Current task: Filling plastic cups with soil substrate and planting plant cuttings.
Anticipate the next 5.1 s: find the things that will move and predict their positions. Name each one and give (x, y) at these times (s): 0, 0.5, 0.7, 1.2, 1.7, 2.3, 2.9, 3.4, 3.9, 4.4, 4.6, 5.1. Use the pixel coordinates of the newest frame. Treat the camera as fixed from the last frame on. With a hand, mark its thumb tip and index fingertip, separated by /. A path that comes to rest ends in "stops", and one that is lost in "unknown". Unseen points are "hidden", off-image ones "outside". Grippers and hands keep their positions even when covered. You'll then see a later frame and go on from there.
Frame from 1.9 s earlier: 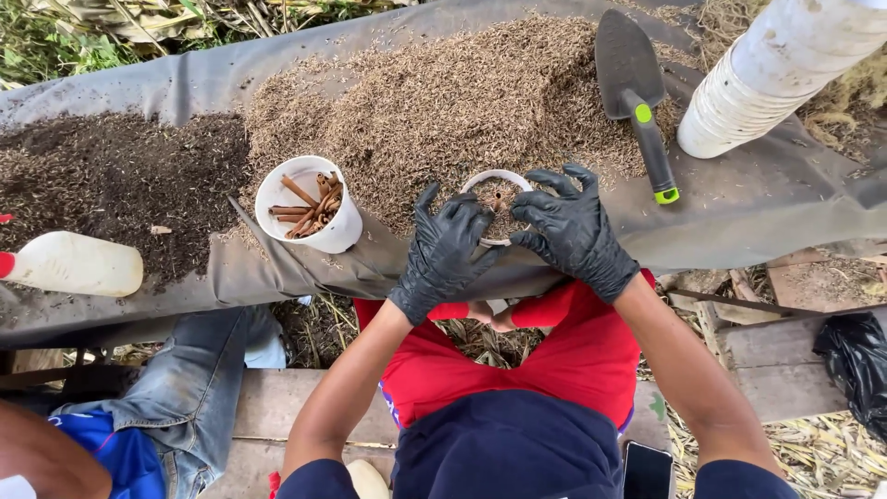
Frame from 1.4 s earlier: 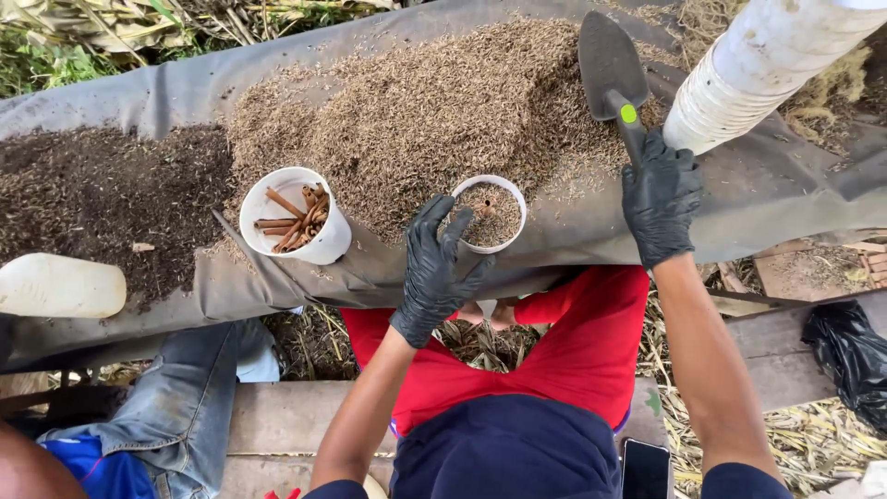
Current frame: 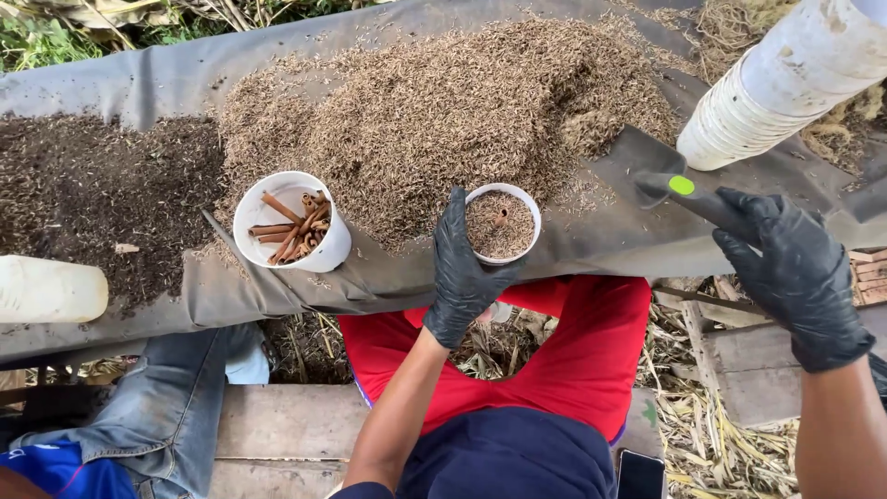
gray garden trowel with green accents: (663, 180) (620, 205) (656, 182) (614, 175) (657, 194) (641, 186) (613, 176) (660, 201) (619, 218) (667, 222) (629, 187) (662, 188)
white plastic cup with substrate and one cutting: (500, 223) (503, 215) (505, 220) (497, 230) (499, 228) (503, 227) (507, 224) (517, 223) stops
left hand: (527, 254)/(460, 195) (531, 239)/(453, 184) (532, 248)/(456, 191) (522, 261)/(458, 206) (512, 266)/(466, 208) (509, 258)/(465, 204) (504, 261)/(472, 196) (546, 259)/(492, 191) (545, 254)/(486, 192) (544, 257)/(489, 198) (545, 261)/(491, 202) (541, 255)/(494, 198)
right hand: (722, 232)/(731, 192) (724, 247)/(693, 209) (749, 231)/(732, 194) (660, 227)/(667, 191) (720, 246)/(736, 206) (732, 236)/(717, 202) (659, 221)/(669, 185) (723, 259)/(736, 212) (731, 261)/(695, 222) (725, 272)/(727, 227) (674, 240)/(680, 203) (718, 250)/(730, 207)

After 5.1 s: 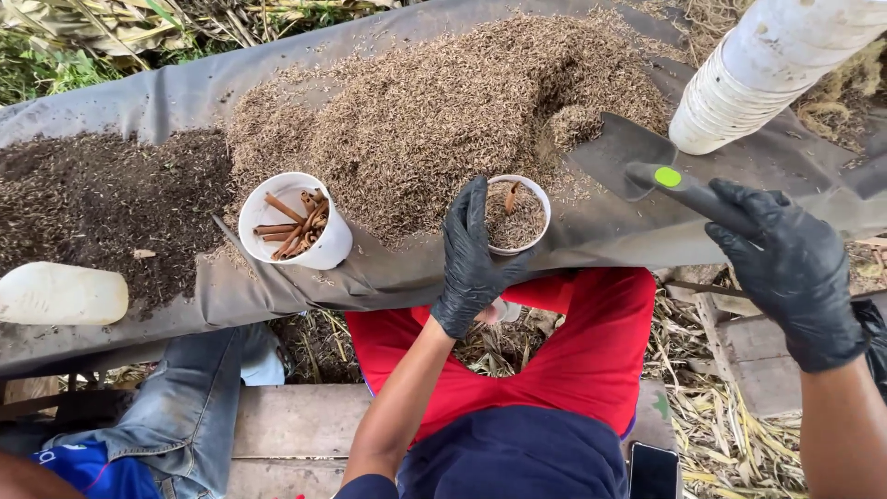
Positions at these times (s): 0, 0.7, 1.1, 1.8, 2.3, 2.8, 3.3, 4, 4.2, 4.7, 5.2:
gray garden trowel with green accents: (649, 169) (651, 171) (611, 197) (629, 173) (643, 165) (633, 191) (647, 205) (639, 190) (620, 206) (619, 192) (613, 196)
left hand: (533, 241)/(481, 186) (525, 245)/(465, 185) (517, 240)/(470, 192) (520, 249)/(471, 197) (528, 243)/(466, 191) stops
right hand: (709, 228)/(719, 184) (727, 233)/(724, 195) (673, 259)/(674, 220) (672, 223)/(687, 191) (693, 216)/(710, 187) (721, 246)/(709, 214) (705, 253)/(717, 220) (708, 241)/(722, 205) (715, 250)/(704, 218) (690, 254)/(691, 218) (676, 252)/(685, 216)

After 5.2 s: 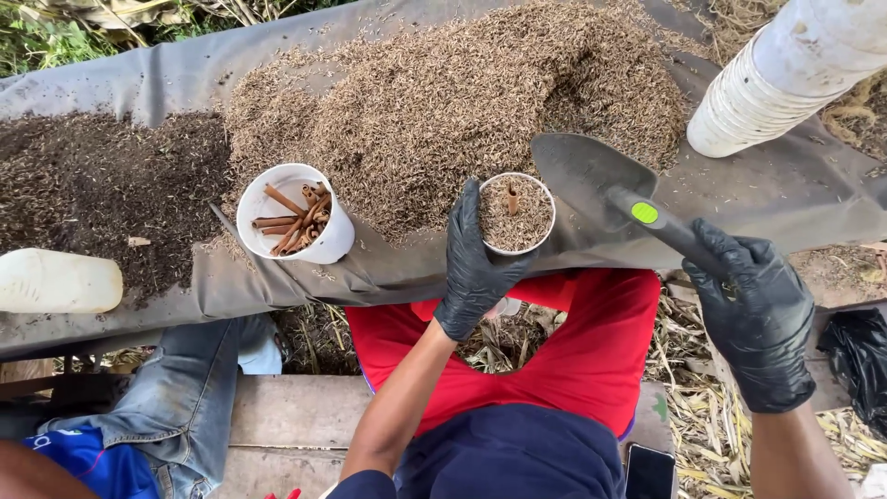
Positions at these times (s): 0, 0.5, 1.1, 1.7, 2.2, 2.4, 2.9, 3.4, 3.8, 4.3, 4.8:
gray garden trowel with green accents: (626, 200) (622, 158) stops
left hand: (537, 242)/(470, 189) (527, 254)/(485, 195) (501, 261)/(497, 211) (518, 256)/(499, 189) (526, 261)/(505, 186) (520, 254)/(507, 186) (519, 279)/(505, 219) (520, 278)/(520, 229) (522, 266)/(495, 193) (527, 238)/(519, 183) (518, 273)/(506, 208)
right hand: (690, 260)/(703, 224) (658, 221)/(670, 194) (520, 278)/(535, 201) (503, 265)/(515, 190) (513, 264)/(518, 186) (511, 259)/(512, 190) (518, 270)/(519, 227) (635, 208)/(659, 171) (540, 259)/(559, 189) (511, 273)/(502, 195) (517, 279)/(516, 212)

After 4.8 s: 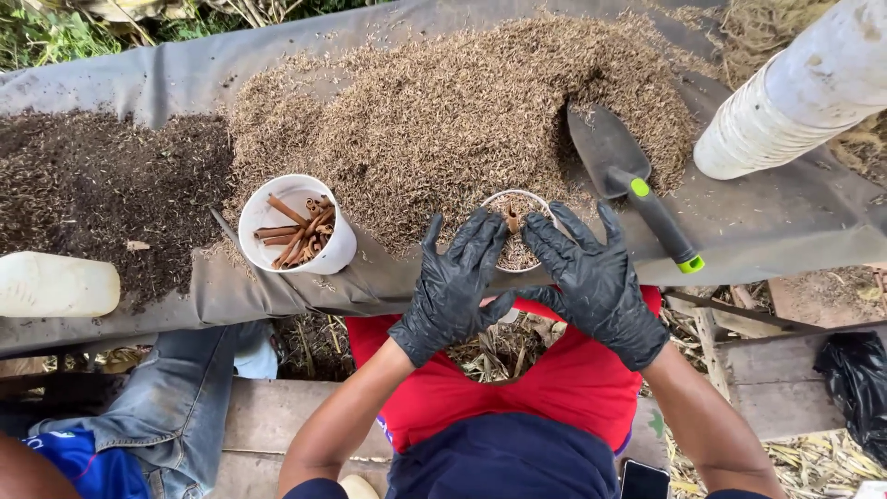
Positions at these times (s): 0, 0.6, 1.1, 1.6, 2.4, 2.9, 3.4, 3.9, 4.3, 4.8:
gray garden trowel with green accents: (628, 179) (628, 179) (628, 179) (628, 179) (628, 179) (628, 179) (628, 179) (664, 190) (621, 185) (665, 212)
left hand: (522, 293)/(513, 228) (522, 297)/(515, 246) (519, 290)/(510, 241) (526, 290)/(512, 213) (521, 275)/(522, 220) (524, 275)/(523, 213) (516, 254)/(522, 210) (525, 272)/(515, 208) (513, 270)/(500, 211) (529, 271)/(496, 216)
right hand: (522, 298)/(522, 231) (519, 282)/(516, 247) (520, 279)/(525, 249) (521, 283)/(514, 213) (517, 275)/(510, 210) (522, 291)/(525, 219) (617, 231)/(650, 184) (698, 228)/(714, 201) (654, 210)/(663, 189) (707, 254)/(722, 213)

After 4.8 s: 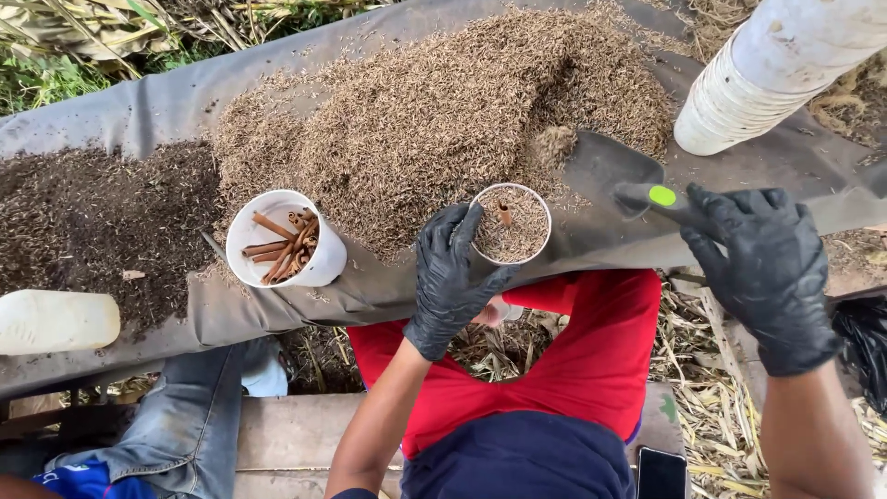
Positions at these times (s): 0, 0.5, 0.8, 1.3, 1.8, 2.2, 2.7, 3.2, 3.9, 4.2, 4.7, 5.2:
gray garden trowel with green accents: (642, 190) (625, 219) (627, 211) (630, 206) (637, 198) (667, 175) (619, 159) (626, 205) (650, 194) (659, 192) (610, 219) (608, 222)
left hand: (512, 261)/(473, 208) (523, 263)/(473, 190) (523, 256)/(475, 186) (534, 267)/(480, 188) (540, 261)/(481, 187) (536, 260)/(488, 187) (517, 269)/(477, 198) (520, 263)/(490, 205) (517, 269)/(500, 194) (514, 270)/(499, 200) (499, 271)/(489, 199) (512, 280)/(497, 201)
right hand: (687, 228)/(697, 185) (685, 256)/(674, 210) (697, 240)/(679, 203) (695, 232)/(681, 191) (703, 214)/(683, 195) (716, 201)/(721, 164) (653, 173)/(655, 159) (686, 240)/(678, 199) (700, 222)/(709, 209) (701, 219)/(706, 190) (672, 251)/(656, 207) (688, 245)/(649, 207)

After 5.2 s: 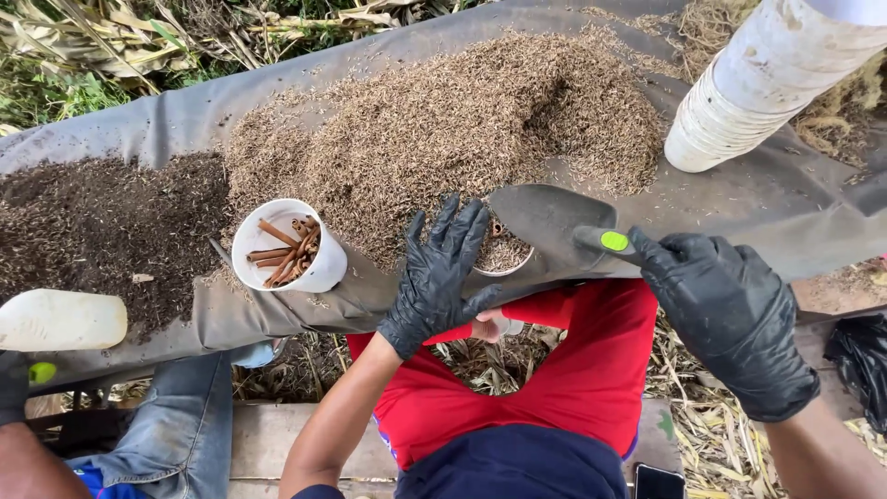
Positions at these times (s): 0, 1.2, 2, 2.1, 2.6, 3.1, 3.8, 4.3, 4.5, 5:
gray garden trowel with green accents: (593, 234) (595, 182) (632, 204) (641, 204) (610, 236) (608, 240) (641, 198) (604, 171) stops
left hand: (504, 290)/(490, 214) (487, 283)/(472, 202) (520, 270)/(484, 201) (519, 269)/(493, 202) (517, 270)/(500, 207) (517, 273)/(501, 205) (513, 264)/(497, 203) (508, 265)/(500, 208) (508, 267)/(492, 204) (512, 269)/(493, 202)
right hand: (672, 258)/(632, 220) (622, 209)/(629, 186) (690, 237)/(677, 213) (697, 246)/(683, 215) (681, 275)/(655, 241) (671, 264)/(681, 250) (675, 230)/(678, 200) (636, 208)/(639, 179) (619, 213)/(629, 176) (508, 274)/(504, 212)

